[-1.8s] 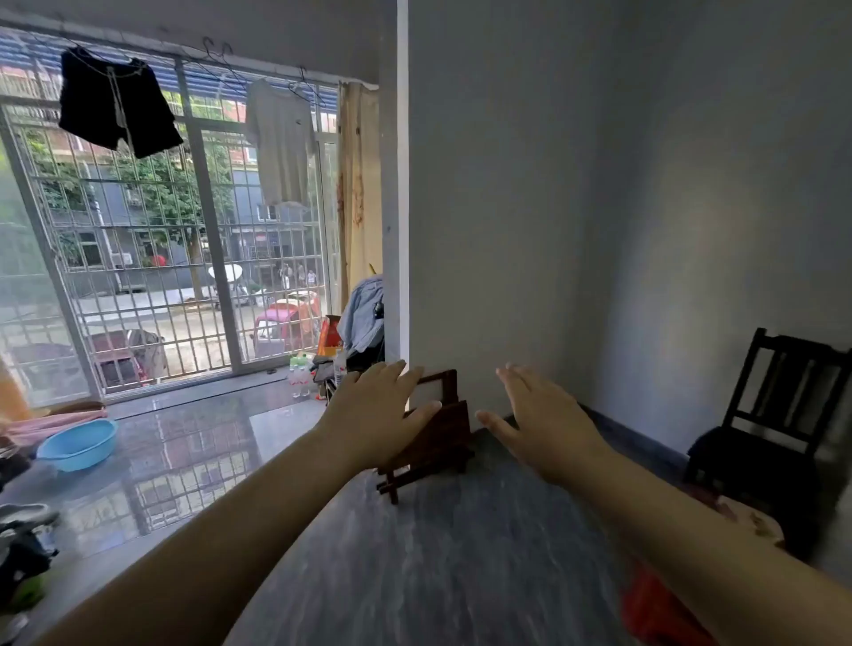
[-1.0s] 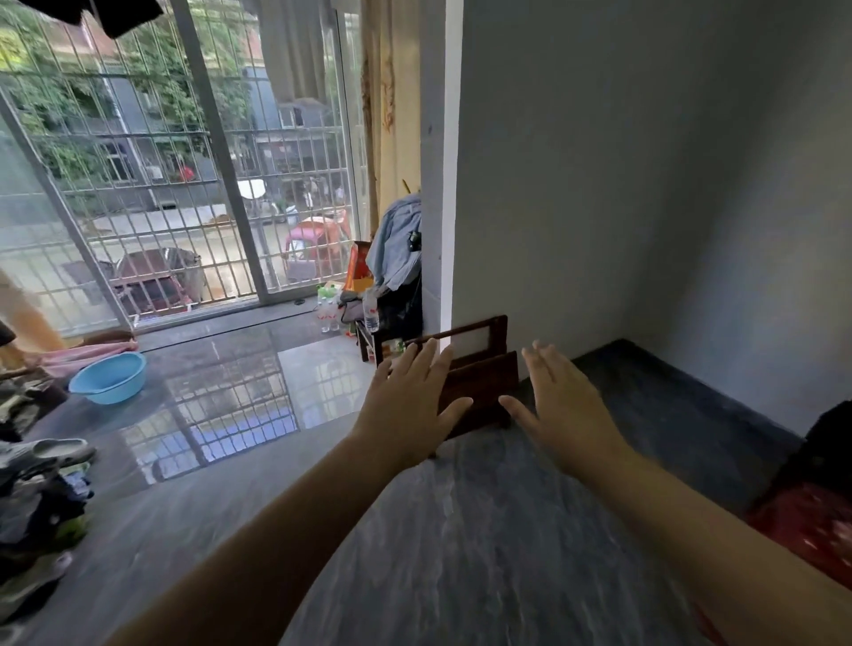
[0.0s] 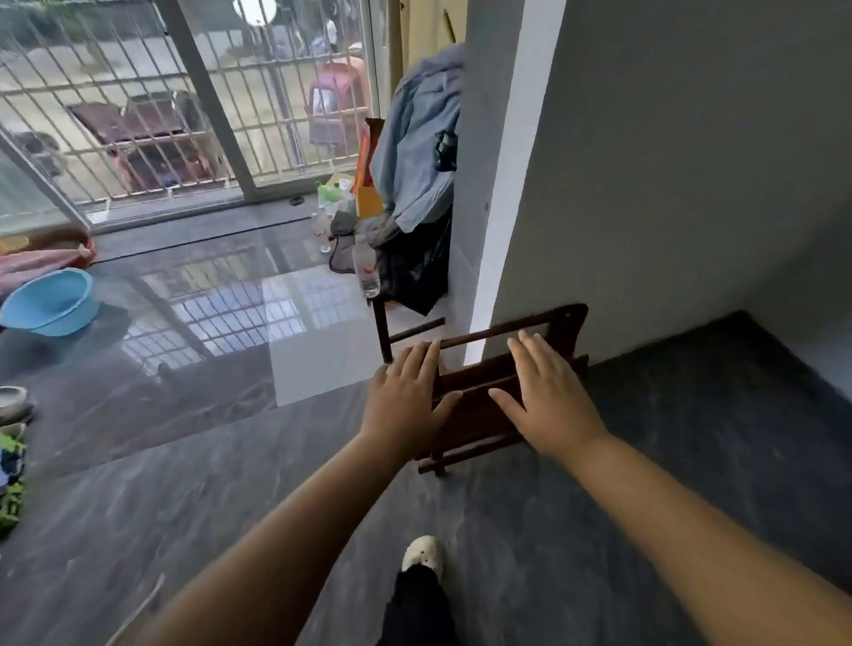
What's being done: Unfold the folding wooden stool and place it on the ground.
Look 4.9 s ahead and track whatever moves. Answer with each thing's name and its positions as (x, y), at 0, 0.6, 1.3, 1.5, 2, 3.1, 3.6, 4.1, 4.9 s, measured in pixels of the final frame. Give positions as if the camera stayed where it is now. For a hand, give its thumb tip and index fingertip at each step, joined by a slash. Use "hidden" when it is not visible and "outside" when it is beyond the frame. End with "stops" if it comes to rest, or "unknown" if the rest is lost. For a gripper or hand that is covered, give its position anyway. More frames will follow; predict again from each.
folding wooden stool: (482, 397) (482, 397) (508, 398) (527, 406) (544, 451) outside outside outside outside
left hand: (460, 386)/(436, 333) (440, 350)/(430, 324) (435, 379)/(436, 365) (440, 415)/(444, 392) (464, 483)/(466, 453) outside unknown
right hand: (490, 383)/(513, 330) (463, 343)/(463, 320) (505, 362)/(499, 334) (539, 377)/(534, 359) (572, 439)/(572, 435) outside outside outside outside

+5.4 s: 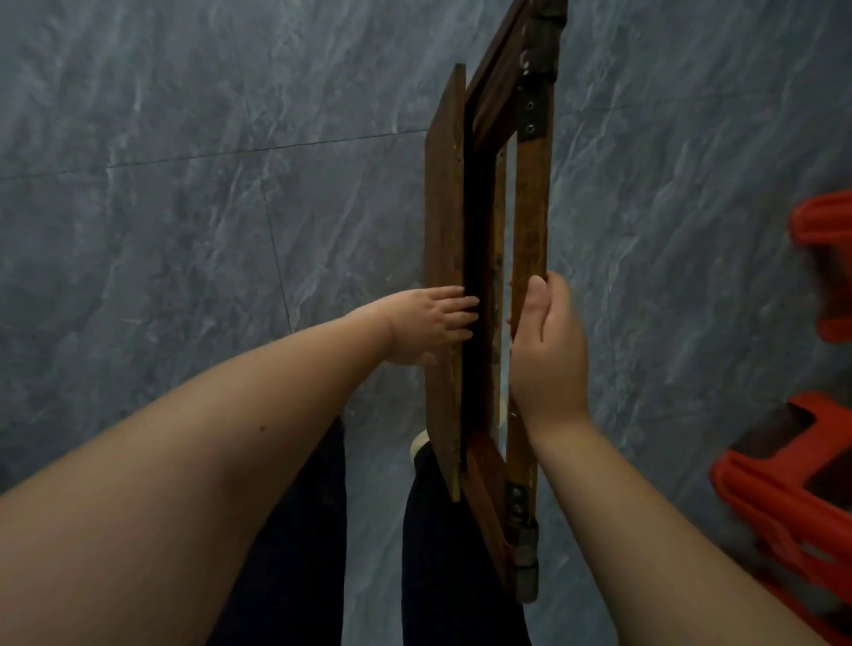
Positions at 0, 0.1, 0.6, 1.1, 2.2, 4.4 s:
folding wooden stool: (486, 273) (485, 277) (389, 280) (21, 301) (25, 318) (286, 337)
left hand: (438, 354)/(470, 325) (442, 343)/(471, 324) (357, 337)/(375, 331) (91, 398)/(33, 383) (86, 397)/(65, 373) (306, 376)/(252, 367)
right hand: (536, 278)/(511, 299) (532, 279)/(507, 302) (471, 278)/(449, 302) (259, 282)/(257, 303) (289, 298)/(283, 310) (467, 378)/(438, 331)

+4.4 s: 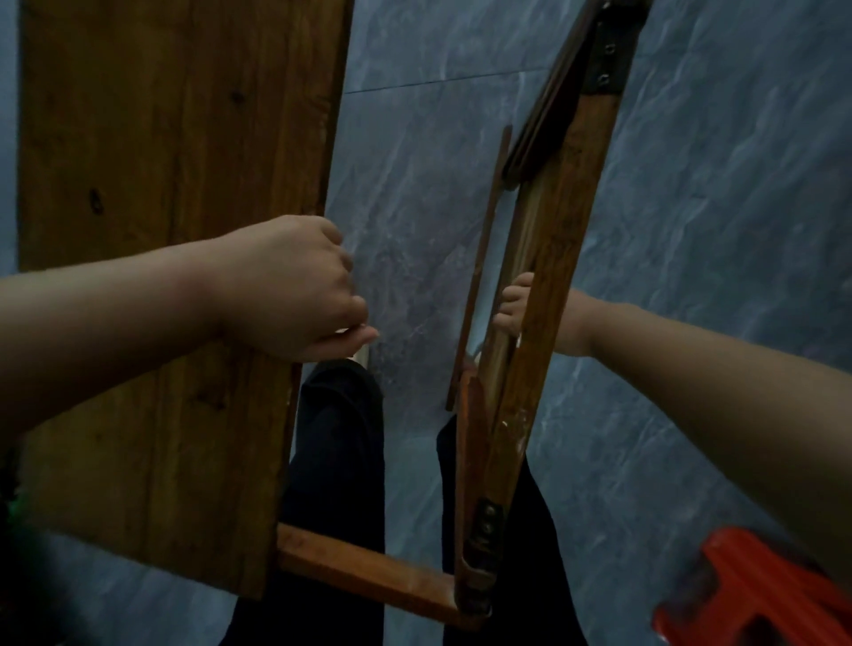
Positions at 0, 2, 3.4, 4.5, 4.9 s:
folding wooden stool: (346, 286) (514, 334) (559, 333) (564, 316) (566, 304)
left hand: (383, 322)/(317, 313) (396, 340)/(333, 324) (480, 454)/(434, 383) (531, 369)/(467, 336) (560, 391)/(514, 339)
right hand: (533, 341)/(501, 290) (598, 359)/(647, 356) (605, 415)/(674, 419) (601, 410)/(697, 391) (578, 405)/(641, 370)

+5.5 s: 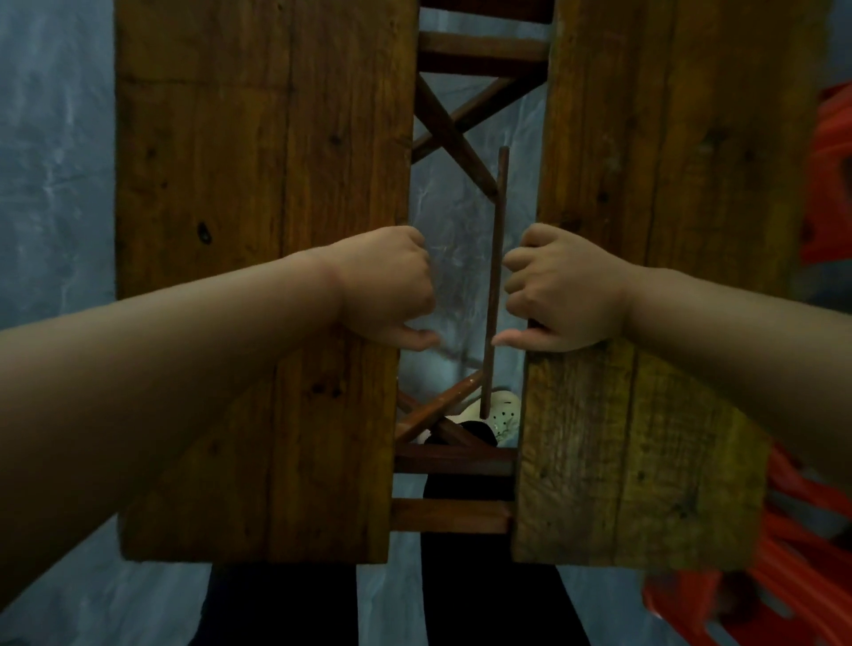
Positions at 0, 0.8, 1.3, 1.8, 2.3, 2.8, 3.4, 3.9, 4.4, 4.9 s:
folding wooden stool: (466, 273) (385, 182) (395, 174) (386, 184) (376, 180) (390, 166) (385, 195) (413, 180) (391, 235) (391, 235)
left hand: (444, 339)/(395, 307) (264, 210)/(251, 189) (289, 204)/(265, 185) (342, 213)/(316, 200) (301, 221)/(285, 128) (291, 250)/(254, 153) (271, 294)/(152, 242) (285, 293)/(172, 232) (234, 258)/(130, 200) unknown
right hand: (489, 331)/(541, 313) (351, 196)/(376, 163) (345, 183)/(379, 161) (330, 196)/(369, 177) (338, 204)/(327, 155) (360, 244)/(345, 166) (463, 186)/(546, 138) (482, 206)/(564, 157) (400, 158)/(450, 70) unknown

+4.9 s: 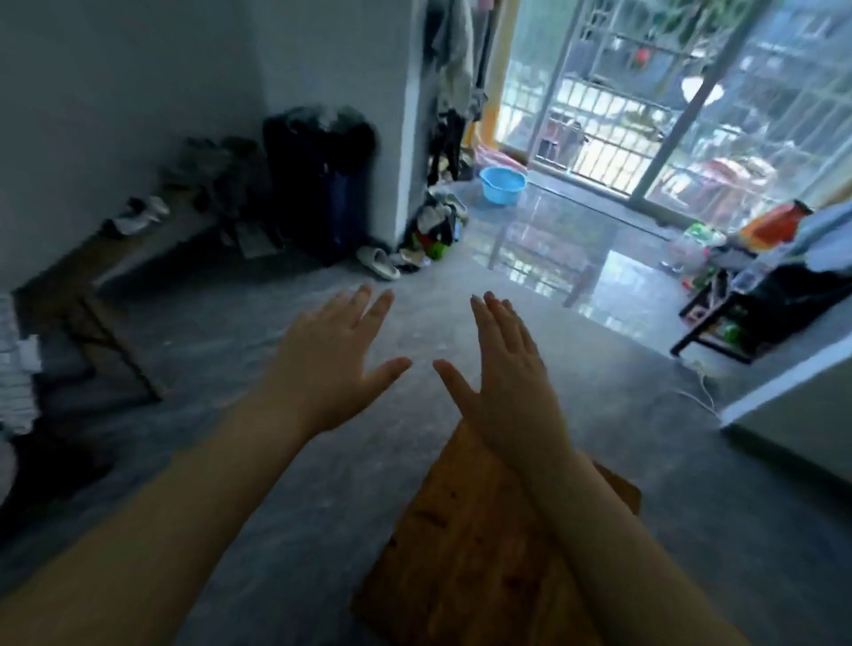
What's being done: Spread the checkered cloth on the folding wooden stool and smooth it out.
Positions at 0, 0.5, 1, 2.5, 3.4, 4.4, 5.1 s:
white checkered cloth: (13, 366) (13, 366) (13, 366) outside outside outside outside
left hand: (413, 352)/(389, 280) outside outside outside outside outside outside
right hand: (433, 354)/(475, 288) outside outside outside outside outside outside

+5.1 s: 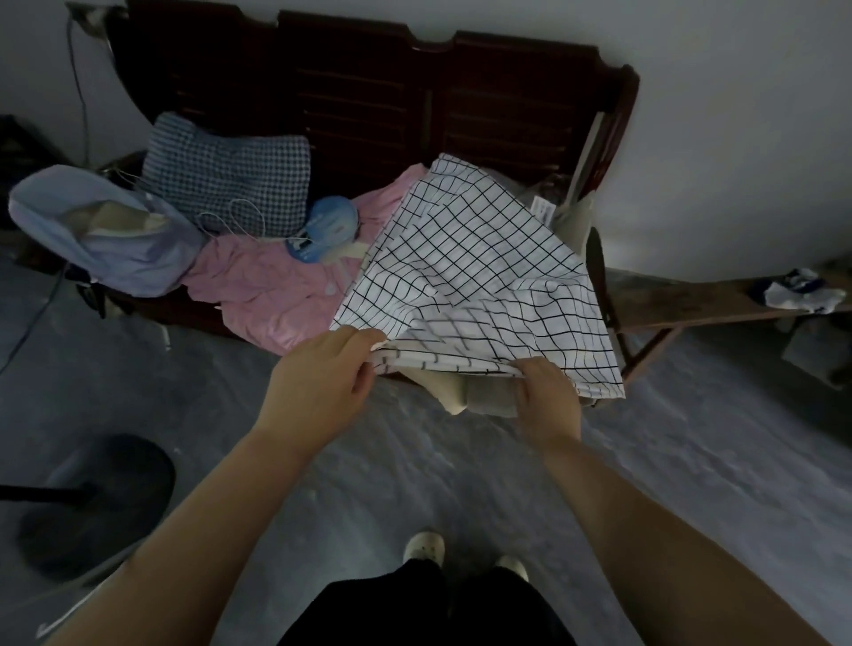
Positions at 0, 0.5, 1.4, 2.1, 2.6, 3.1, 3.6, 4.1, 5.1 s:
white checkered cloth: (473, 280) (417, 297) (423, 326) (583, 595) outside outside hidden hidden outside
left hand: (366, 363)/(375, 334) (446, 390)/(434, 363) (407, 397)/(398, 389) outside outside outside unknown
right hand: (523, 384)/(511, 366) (475, 366)/(474, 347) (579, 442)/(573, 424) outside outside unknown

